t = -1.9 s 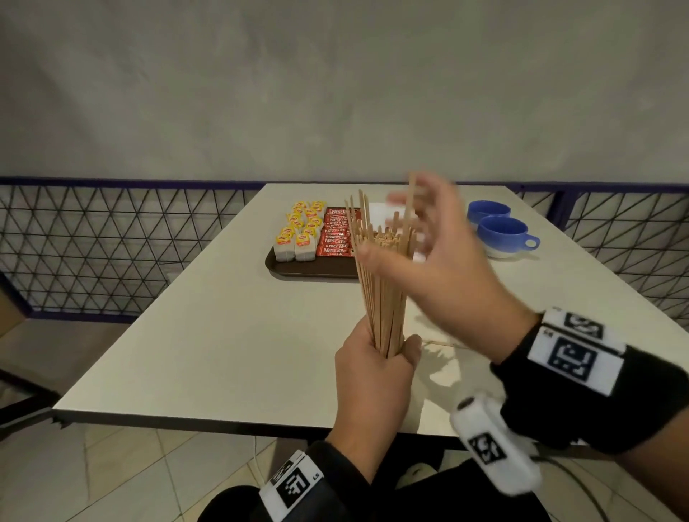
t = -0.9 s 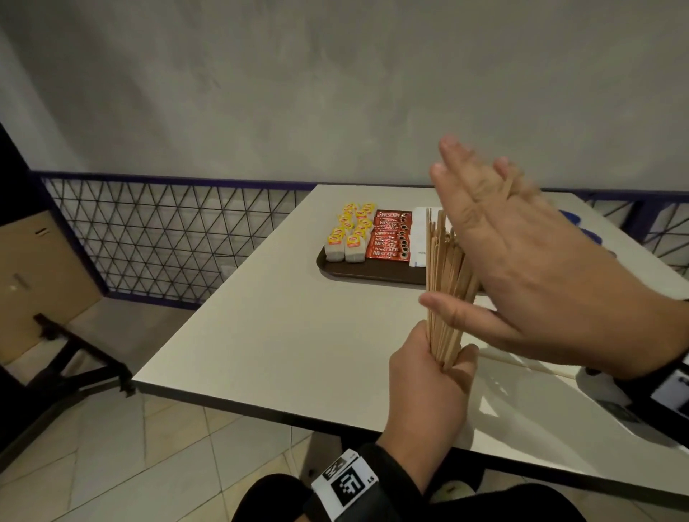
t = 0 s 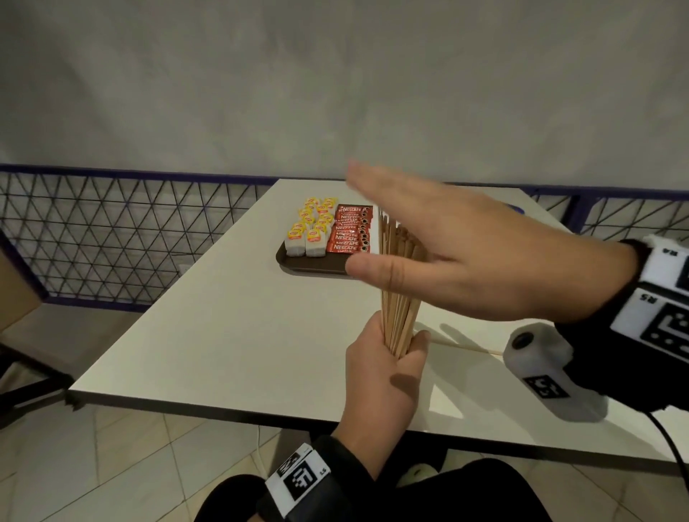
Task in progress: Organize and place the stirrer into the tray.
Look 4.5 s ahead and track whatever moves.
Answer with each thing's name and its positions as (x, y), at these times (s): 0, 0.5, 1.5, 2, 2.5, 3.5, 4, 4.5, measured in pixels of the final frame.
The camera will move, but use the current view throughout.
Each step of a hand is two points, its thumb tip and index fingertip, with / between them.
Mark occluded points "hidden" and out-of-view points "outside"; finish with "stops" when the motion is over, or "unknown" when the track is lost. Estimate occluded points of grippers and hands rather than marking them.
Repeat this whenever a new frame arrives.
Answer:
bundle of wooden stirrers: (399, 298) (401, 305) (383, 295) (388, 296) (418, 305) (371, 275) (375, 270) (358, 273)
single wooden stirrer: (465, 347) (465, 347) (467, 352) (433, 253) (412, 229) hidden hidden hidden
left hand: (424, 325)/(413, 333) (428, 327)/(415, 333) (433, 328)/(409, 346) (446, 333)/(429, 343) (438, 345)/(429, 359) (348, 327)/(370, 308) (336, 319)/(364, 299) (323, 323)/(349, 297)
right hand: (354, 259)/(345, 192) (350, 269)/(364, 223) (501, 349)/(503, 360) (436, 300)/(431, 306) (374, 314)/(387, 294) (317, 257)/(334, 254) (316, 266)/(331, 252) (301, 304)/(313, 303)

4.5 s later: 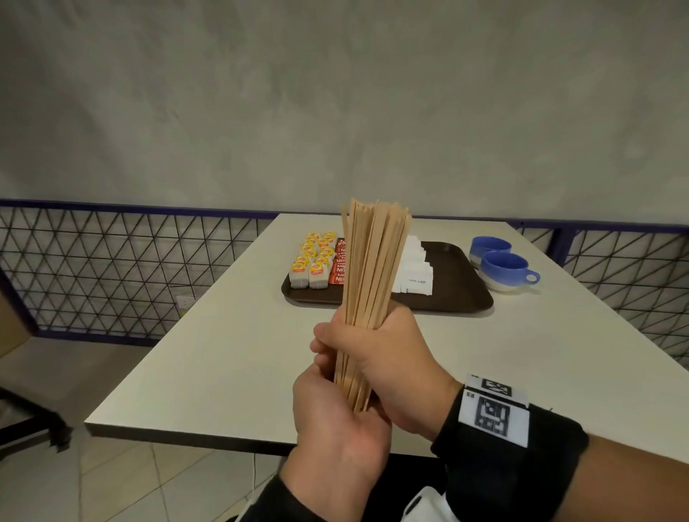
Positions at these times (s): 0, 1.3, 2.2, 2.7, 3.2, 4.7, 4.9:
bundle of wooden stirrers: (366, 306) (376, 344) (373, 330) (406, 303) (401, 275) (443, 265) (444, 265)
brown serving tray: (401, 280) (401, 280) (401, 280) (401, 280) (401, 280) hidden (374, 274)
left hand: (334, 352)/(357, 328) (420, 274)/(385, 304) (412, 270)/(382, 288) (448, 246)/(427, 256) (407, 219)/(394, 231) unknown
right hand: (316, 334)/(328, 333) (335, 370)/(349, 367) (335, 360)/(353, 367) (360, 360)/(371, 345) (385, 306)/(397, 291) (432, 266)/(446, 267) (432, 267)/(448, 267)

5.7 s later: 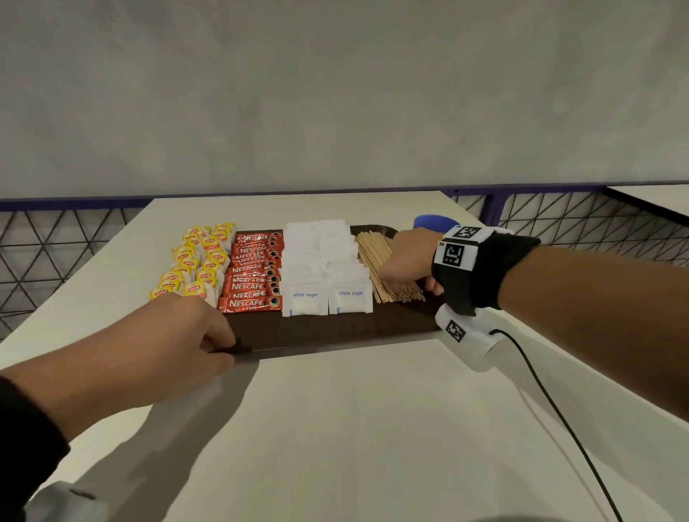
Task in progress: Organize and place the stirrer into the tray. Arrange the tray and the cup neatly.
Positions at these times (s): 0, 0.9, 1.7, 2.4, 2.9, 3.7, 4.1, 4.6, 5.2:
bundle of wooden stirrers: (385, 268) (360, 203) stops
brown serving tray: (301, 288) (297, 296) (302, 290) (298, 222) (294, 215) (294, 214) (353, 208) stops
left hand: (227, 355)/(233, 356) (120, 314)/(127, 323) (171, 334)/(178, 325) (205, 233)/(200, 260) (207, 221)/(197, 247) (210, 218)/(205, 241) (210, 246)/(203, 244) (365, 261)/(340, 263) (421, 225)/(431, 223)
right hand: (388, 268)/(402, 267) (453, 326)/(440, 324) (436, 310)/(434, 316) (395, 217)/(382, 235) (383, 209)/(375, 225) (382, 211)/(382, 229) (398, 274)/(393, 272) (578, 253)/(575, 248) (459, 253)/(460, 257)

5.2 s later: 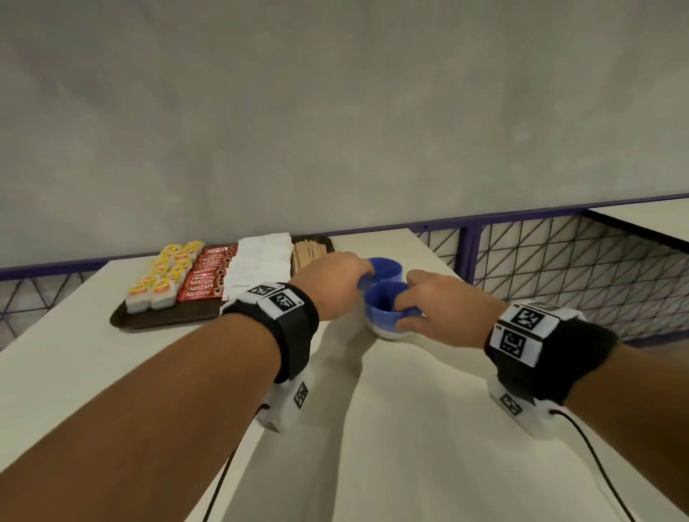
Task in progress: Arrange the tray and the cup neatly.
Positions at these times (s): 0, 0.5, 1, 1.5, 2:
blue and white cup: (390, 309) (374, 278) (365, 268) (362, 262) (359, 255)
blue and white cup: (381, 272) (371, 249) (359, 242) (351, 231) (351, 231)
left hand: (356, 285)/(369, 279) (358, 263)/(369, 258) (348, 255)/(355, 245) (345, 260)/(360, 255) (340, 260)/(355, 241)
right hand: (394, 316)/(399, 318) (387, 279)/(391, 284) (376, 268)/(380, 270) (373, 259)/(373, 268) (365, 252)/(375, 263)

